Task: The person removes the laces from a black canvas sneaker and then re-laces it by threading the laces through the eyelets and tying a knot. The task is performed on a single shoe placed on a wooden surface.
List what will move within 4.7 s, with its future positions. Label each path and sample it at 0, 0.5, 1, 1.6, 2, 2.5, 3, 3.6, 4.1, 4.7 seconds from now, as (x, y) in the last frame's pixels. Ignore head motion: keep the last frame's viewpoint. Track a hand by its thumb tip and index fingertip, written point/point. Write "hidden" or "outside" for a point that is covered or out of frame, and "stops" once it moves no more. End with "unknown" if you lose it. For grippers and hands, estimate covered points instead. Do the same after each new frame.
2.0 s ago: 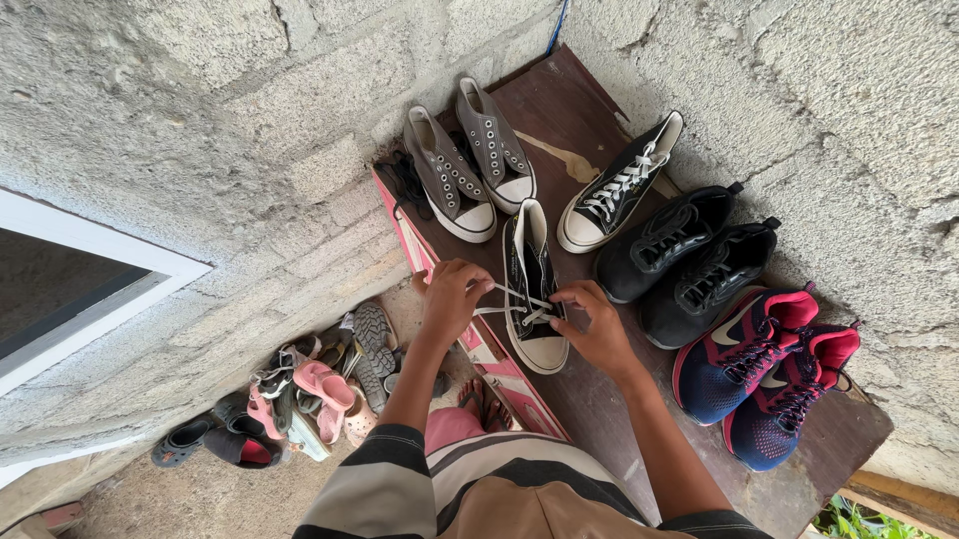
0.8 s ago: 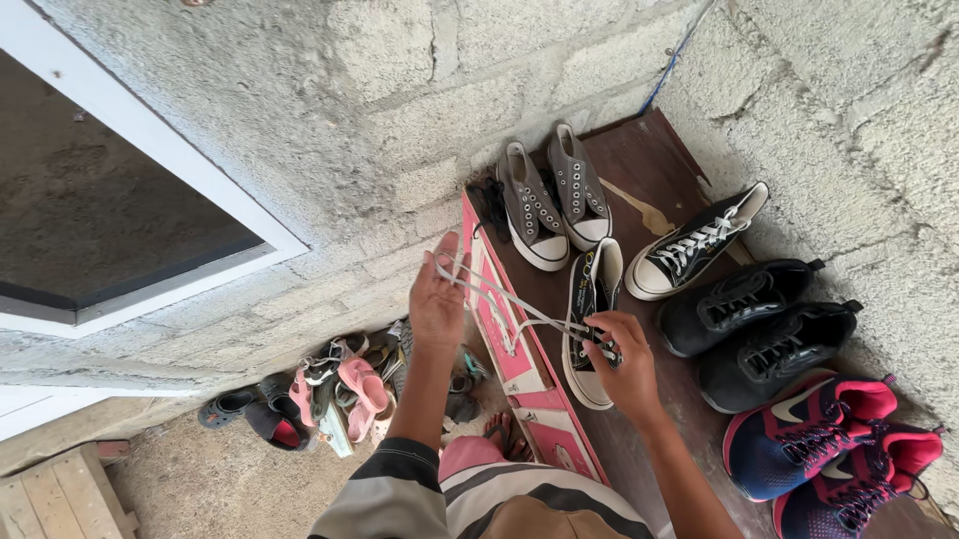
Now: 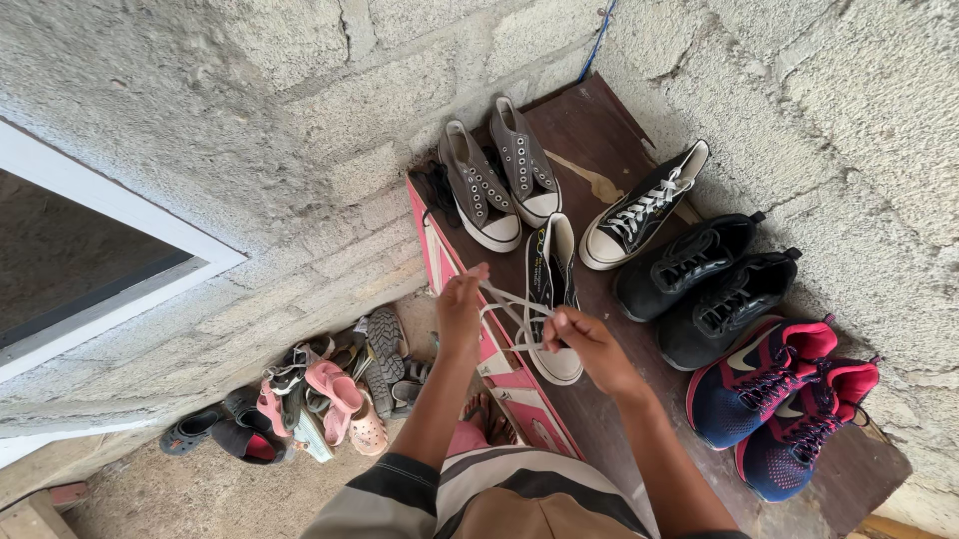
white shoelace: (518, 310) (544, 303) (557, 318) (556, 314) (563, 315) (564, 315) (565, 317) (556, 312) (575, 304) (575, 302)
left hand: (476, 275)/(486, 276) (497, 292)/(475, 273) (552, 320)/(550, 309) (551, 311)/(548, 312) (556, 309)/(549, 315) (562, 310)/(557, 314) (561, 310)/(558, 311) (533, 297)/(538, 286) (520, 302)/(526, 295) (512, 304)/(520, 298)
right hand: (558, 316)/(552, 339) (608, 306)/(600, 321) (573, 312)/(573, 329) (561, 307)/(571, 301) (572, 303)/(575, 302) (573, 308)/(575, 299) (584, 303)/(586, 293) (586, 311)/(586, 302) (645, 293)/(671, 275) (599, 287)/(600, 292)

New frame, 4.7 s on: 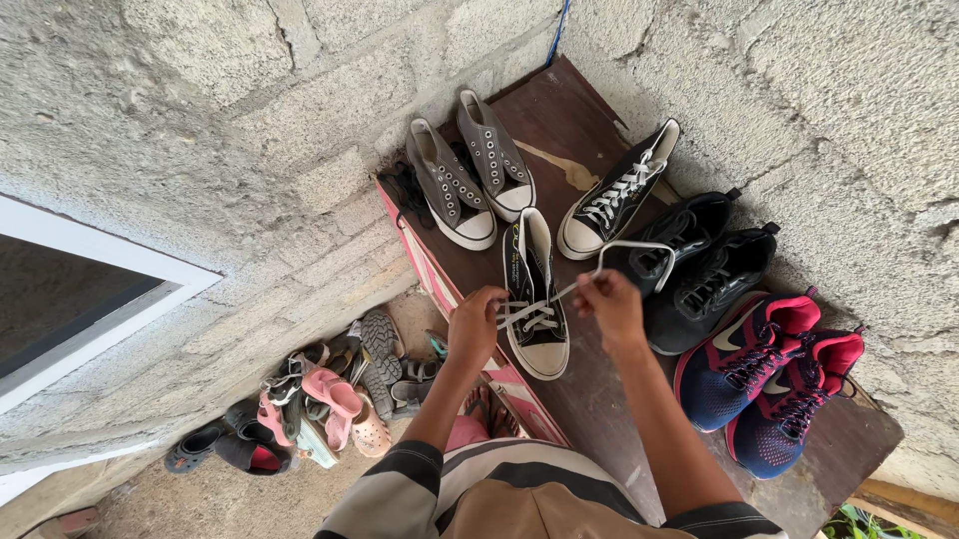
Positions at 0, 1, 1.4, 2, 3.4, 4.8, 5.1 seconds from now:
white shoelace: (559, 295) (559, 294) (577, 295) (607, 289) (542, 313) (512, 305) (528, 311)
left hand: (494, 302)/(503, 295) (507, 300)/(501, 301) (542, 302)/(541, 290) (540, 302)/(543, 301) (539, 304)/(521, 295) (467, 272)/(461, 258) (513, 291)/(517, 288)
right hand: (582, 278)/(584, 283) (588, 278)/(586, 281) (606, 277)/(599, 280) (717, 264)/(710, 262) (553, 311)/(552, 300) (547, 310)/(547, 300) (544, 311)/(546, 299)

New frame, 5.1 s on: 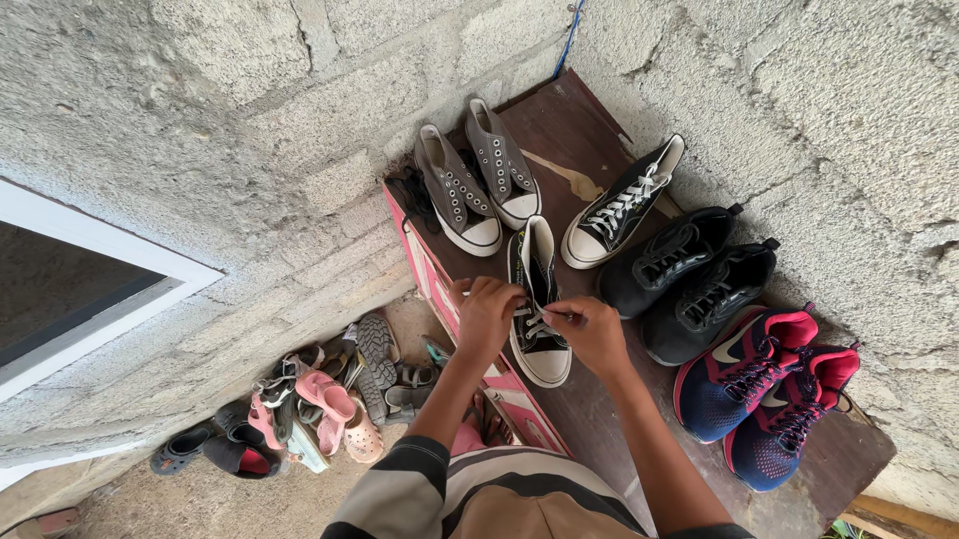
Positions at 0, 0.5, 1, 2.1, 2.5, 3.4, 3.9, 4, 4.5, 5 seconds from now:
white shoelace: (530, 317) (513, 305) (521, 305) (476, 300) (496, 313) (505, 318) (537, 312) (541, 315) (550, 317) (553, 313)
left hand: (516, 298)/(521, 294) (445, 277)/(443, 259) (476, 279)/(477, 279) (344, 270)/(362, 272) (508, 301)/(510, 307) (468, 275)/(482, 294) (528, 304)/(534, 293) (538, 307)/(536, 300) (548, 313)/(544, 305) (547, 303)/(546, 302)
right hand: (547, 318)/(549, 307) (560, 311)/(565, 290) (552, 319)/(556, 296) (555, 309)/(564, 281) (501, 329)/(488, 284) (544, 309)/(550, 307) (559, 298)/(558, 292) stops

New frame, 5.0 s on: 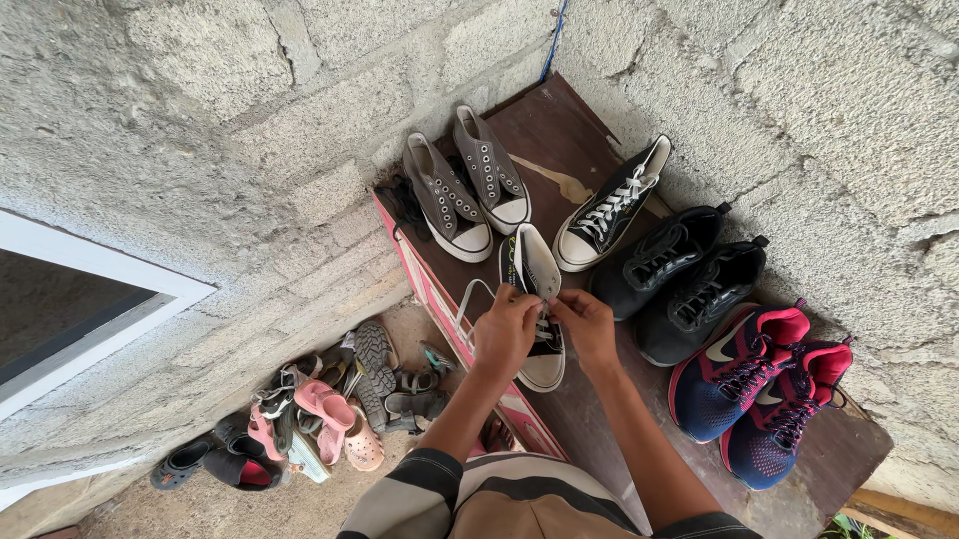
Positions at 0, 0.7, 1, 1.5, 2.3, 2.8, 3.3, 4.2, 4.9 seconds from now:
white shoelace: (544, 316) (479, 309) (481, 309) (542, 322) (562, 299) (582, 291) (574, 290) (601, 284) (537, 306)
left hand: (538, 307)/(537, 305) (539, 317)/(536, 310) (538, 314)/(538, 309) (539, 308)/(535, 307) (520, 309)/(530, 299) (502, 307)/(517, 290) (501, 307)/(517, 291) (594, 306)/(596, 297) (601, 318)/(597, 317)
right hand: (553, 301)/(550, 298) (552, 302)/(550, 296) (556, 304)/(549, 297) (553, 298)/(550, 301) (556, 303)/(551, 308) (644, 274)/(642, 273) (602, 278)/(592, 281) (612, 289)/(598, 291) (601, 301)/(589, 299)

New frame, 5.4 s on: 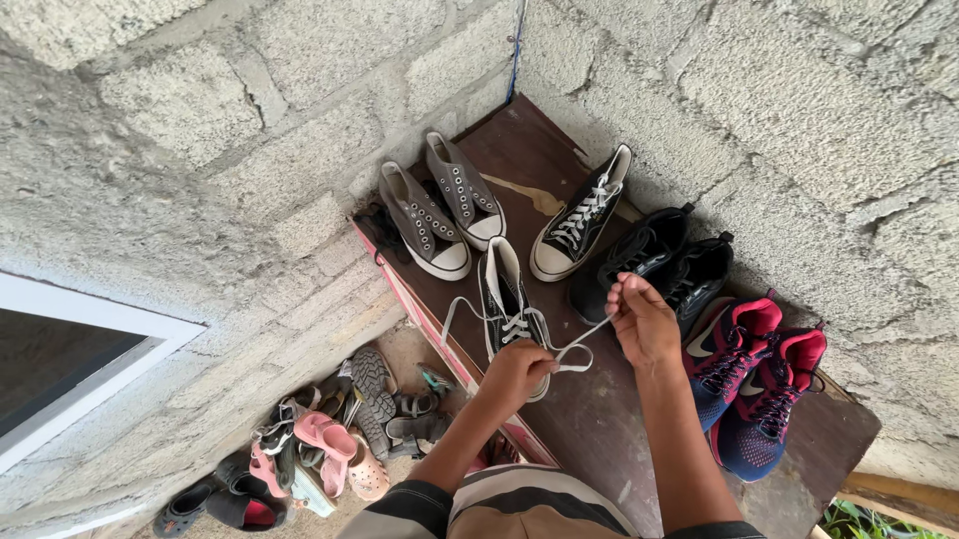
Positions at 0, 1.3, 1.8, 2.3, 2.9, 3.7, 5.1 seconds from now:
white shoelace: (562, 352) (507, 335) (503, 336) (507, 335) (460, 305) (481, 305) (503, 314)
left hand: (558, 367)/(553, 365) (499, 311)/(496, 306) (495, 310)/(496, 303) (495, 312)/(494, 305) (344, 306)/(339, 302) (424, 281)/(423, 277) (478, 309)/(469, 311)
right hand: (631, 281)/(621, 277) (512, 312)/(508, 306) (509, 309)/(506, 304) (518, 317)/(505, 306) (537, 297)/(527, 286) (541, 298)/(533, 284) (530, 305)/(523, 290)

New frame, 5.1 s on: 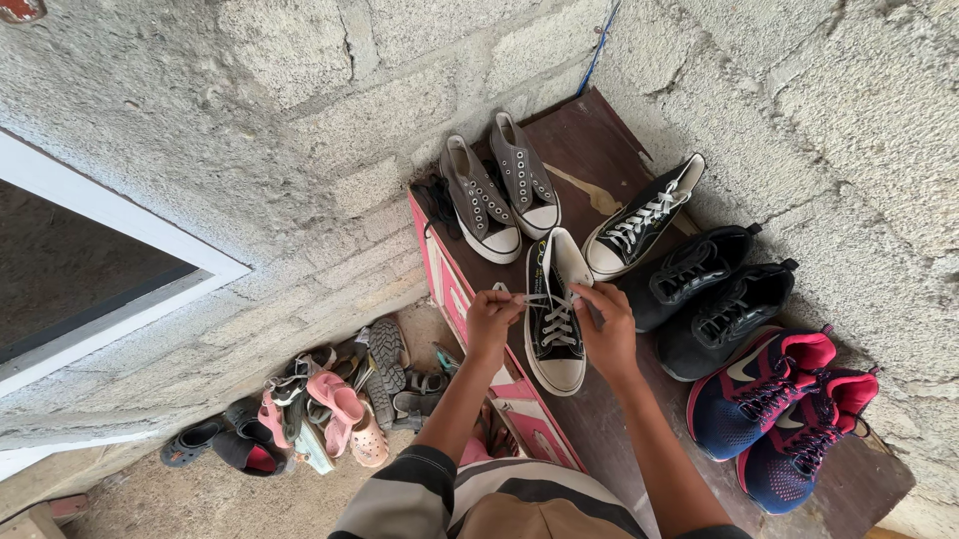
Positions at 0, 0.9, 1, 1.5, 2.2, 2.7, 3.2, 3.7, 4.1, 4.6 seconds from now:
white shoelace: (541, 305) (491, 313) (489, 315) (522, 309) (542, 307) (556, 318) (563, 322) (561, 326) (610, 291) (590, 290)
left hand: (516, 296)/(507, 297) (340, 311)/(339, 311) (341, 307)/(344, 301) (542, 343)/(538, 339) (546, 324)/(545, 321) (546, 306)/(545, 302) (558, 301)/(554, 303) (564, 299)/(561, 299) (543, 293)/(548, 290) (533, 296)/(541, 288)
right hand: (576, 300)/(572, 284) (589, 302)/(584, 287) (590, 303)/(585, 289) (556, 305)/(540, 300) (546, 347)/(561, 319) (572, 296)/(574, 290) (576, 298)/(572, 291) (573, 303)/(570, 299) (720, 288)/(726, 290) (585, 288)/(578, 293)

